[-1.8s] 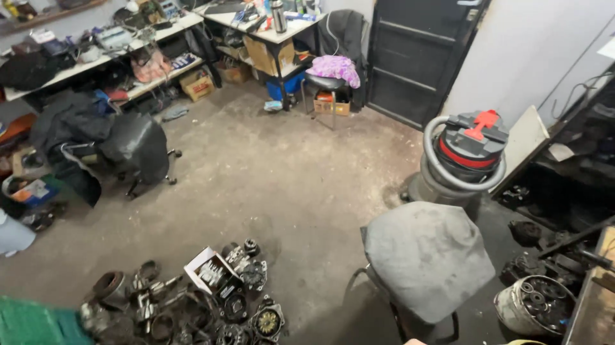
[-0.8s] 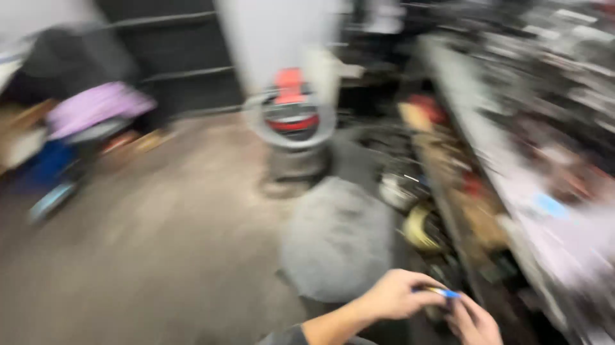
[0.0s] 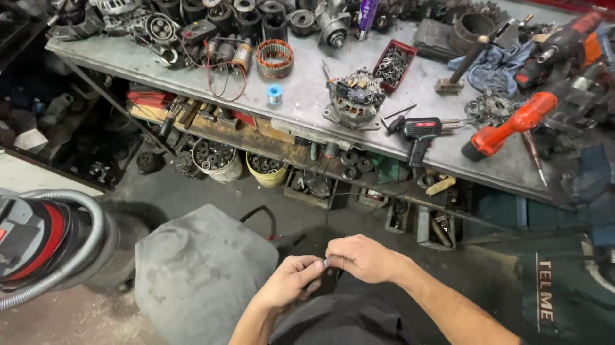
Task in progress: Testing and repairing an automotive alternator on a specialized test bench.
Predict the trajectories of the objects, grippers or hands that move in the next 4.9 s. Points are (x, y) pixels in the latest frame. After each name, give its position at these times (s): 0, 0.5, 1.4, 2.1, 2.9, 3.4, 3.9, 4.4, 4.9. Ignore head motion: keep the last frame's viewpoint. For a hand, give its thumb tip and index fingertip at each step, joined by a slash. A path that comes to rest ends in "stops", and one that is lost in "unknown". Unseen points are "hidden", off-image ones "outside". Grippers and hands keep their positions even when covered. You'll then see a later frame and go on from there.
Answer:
yellow glue tube with white nozzle: (324, 264) (317, 268) (355, 210) (338, 162) (343, 160) (337, 165) (344, 169) (360, 166) (371, 163)
small black brush holder: hidden hidden hidden hidden (364, 156) (358, 162) (350, 173) (340, 178) (338, 172)
left hand: (321, 261)/(326, 274) (314, 265)/(320, 276) (355, 213)/(359, 213) (339, 165)/(343, 162) (339, 158)/(341, 162) (331, 165)/(342, 169) (336, 171)/(347, 172) (331, 174)/(338, 172) (343, 174)/(337, 173)
right hand: (328, 262)/(333, 259) (324, 264)/(327, 259) (409, 160)/(411, 159) (411, 109)/(411, 105) (356, 165)/(358, 152) (353, 170)/(355, 155) (341, 179)/(346, 162) (361, 165)/(356, 160) (368, 167)/(367, 160)

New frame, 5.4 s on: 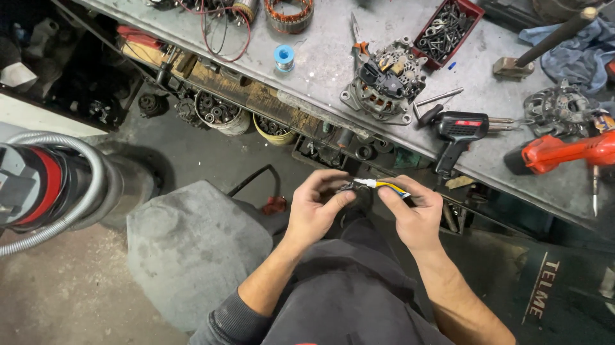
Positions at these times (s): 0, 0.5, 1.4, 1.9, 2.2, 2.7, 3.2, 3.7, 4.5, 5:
yellow glue tube with white nozzle: (384, 186) (394, 176) (402, 180) (402, 179) (402, 179) (403, 181) (404, 181) (405, 181) (416, 163) (379, 177)
small black brush holder: (347, 187) (354, 184) (358, 185) (365, 187) (365, 188) (366, 189) (368, 189) (369, 190) (362, 194) (357, 189)
left hand: (351, 195)/(347, 177) (353, 190)/(348, 177) (348, 186)/(354, 174) (354, 188)/(359, 179) stops
right hand: (383, 191)/(382, 183) (400, 182)/(389, 170) (396, 185)/(398, 174) (400, 179)/(402, 169) (400, 177)/(402, 170) (399, 180)/(404, 175) (400, 180)/(406, 176) (402, 179)/(407, 176) (417, 163)/(408, 166) (383, 178)/(375, 172)

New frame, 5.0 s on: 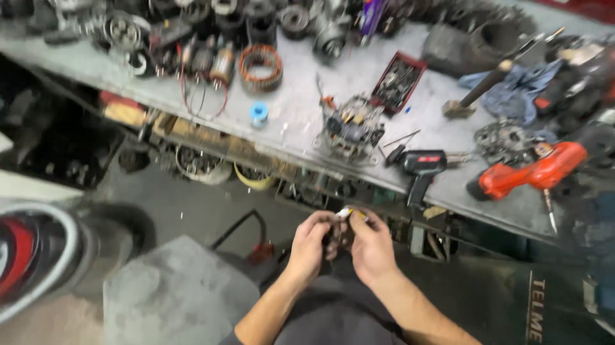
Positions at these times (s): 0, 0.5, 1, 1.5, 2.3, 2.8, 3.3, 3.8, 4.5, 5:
yellow glue tube with white nozzle: (354, 213) (331, 213) (330, 224) (333, 217) (344, 223) (332, 227) (331, 217) (317, 221) (299, 225) (283, 247)
black-handled screwdriver: (394, 155) (394, 155) (383, 164) (414, 140) (391, 183) (367, 222) (359, 206) hidden hidden hidden
left hand: (327, 223)/(337, 220) (325, 216)/(329, 210) (328, 222)/(327, 220) (338, 221)/(334, 213) (348, 232)/(348, 217) (340, 230)/(342, 218) (333, 222)/(337, 216) (324, 223)/(329, 221) (305, 224)/(308, 224) (288, 245)/(289, 244)
right hand: (357, 213)/(349, 209) (333, 224)/(327, 213) (391, 167)/(391, 159) (400, 141)/(406, 135) (382, 198)/(383, 186) (370, 233)/(367, 215) (370, 220)/(366, 203) (426, 139)/(421, 130) (347, 65)/(350, 64) (345, 68)/(350, 67)

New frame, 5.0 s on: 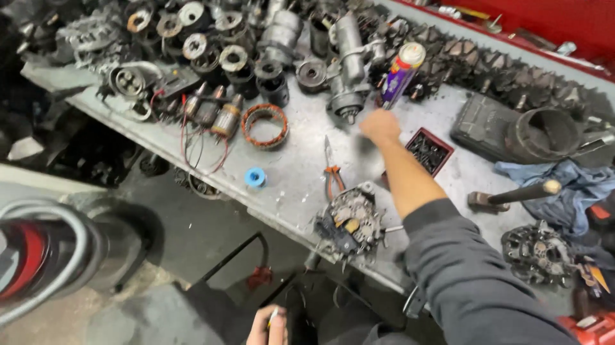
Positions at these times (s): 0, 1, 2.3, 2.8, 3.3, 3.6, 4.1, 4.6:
yellow glue tube with white nozzle: (273, 317) (297, 331) (294, 342) (289, 327) (277, 318) (274, 314) (270, 312) (275, 310)
thin red spray straw: hidden (341, 318) outside (364, 291) (392, 229) (402, 206) stops
left hand: (278, 316)/(280, 313) (304, 336)/(314, 329) outside/(306, 336) (291, 335)/(299, 331) (278, 325)/(286, 322) (276, 320)/(284, 316) (272, 318)/(279, 314) (278, 314)/(286, 312)
right hand: (370, 125)/(377, 123) (325, 325)/(326, 311) (301, 342)/(303, 338) (331, 301)/(334, 298) (419, 195)/(430, 207) (416, 164)/(423, 162) (402, 154)/(404, 146) (394, 159)/(397, 151)

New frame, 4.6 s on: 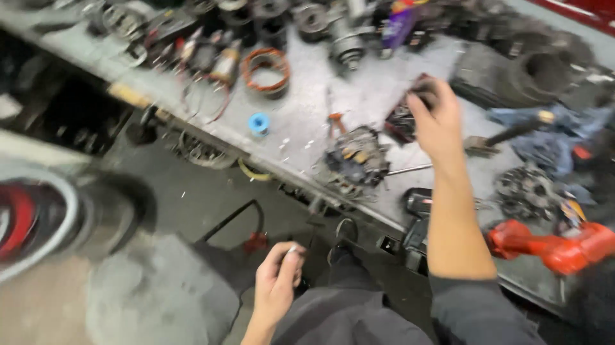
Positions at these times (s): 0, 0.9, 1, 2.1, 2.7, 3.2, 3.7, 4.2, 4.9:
yellow glue tube with white nozzle: (291, 251) (317, 258) (317, 258) (317, 259) (317, 269) (323, 269) (324, 275) (277, 279) (303, 291)
thin brass screw: hidden (326, 236) (326, 237) (323, 242) (327, 241) (324, 241) (318, 251) (340, 226) (329, 276)
left hand: (294, 254)/(302, 253) (316, 263)/(328, 259) (316, 263)/(328, 259) (315, 265)/(328, 264) (314, 268)/(330, 274) (317, 269)/(333, 273) (318, 273)/(332, 279) (272, 265)/(290, 264) (304, 299)/(315, 285)
right hand: (410, 101)/(413, 93) (331, 234)/(333, 217) (332, 235)/(333, 218) (326, 240)/(330, 226) (333, 240)/(332, 224) (329, 238)/(320, 225) (321, 244)/(309, 233) (344, 231)/(334, 213) (335, 279)/(342, 259)

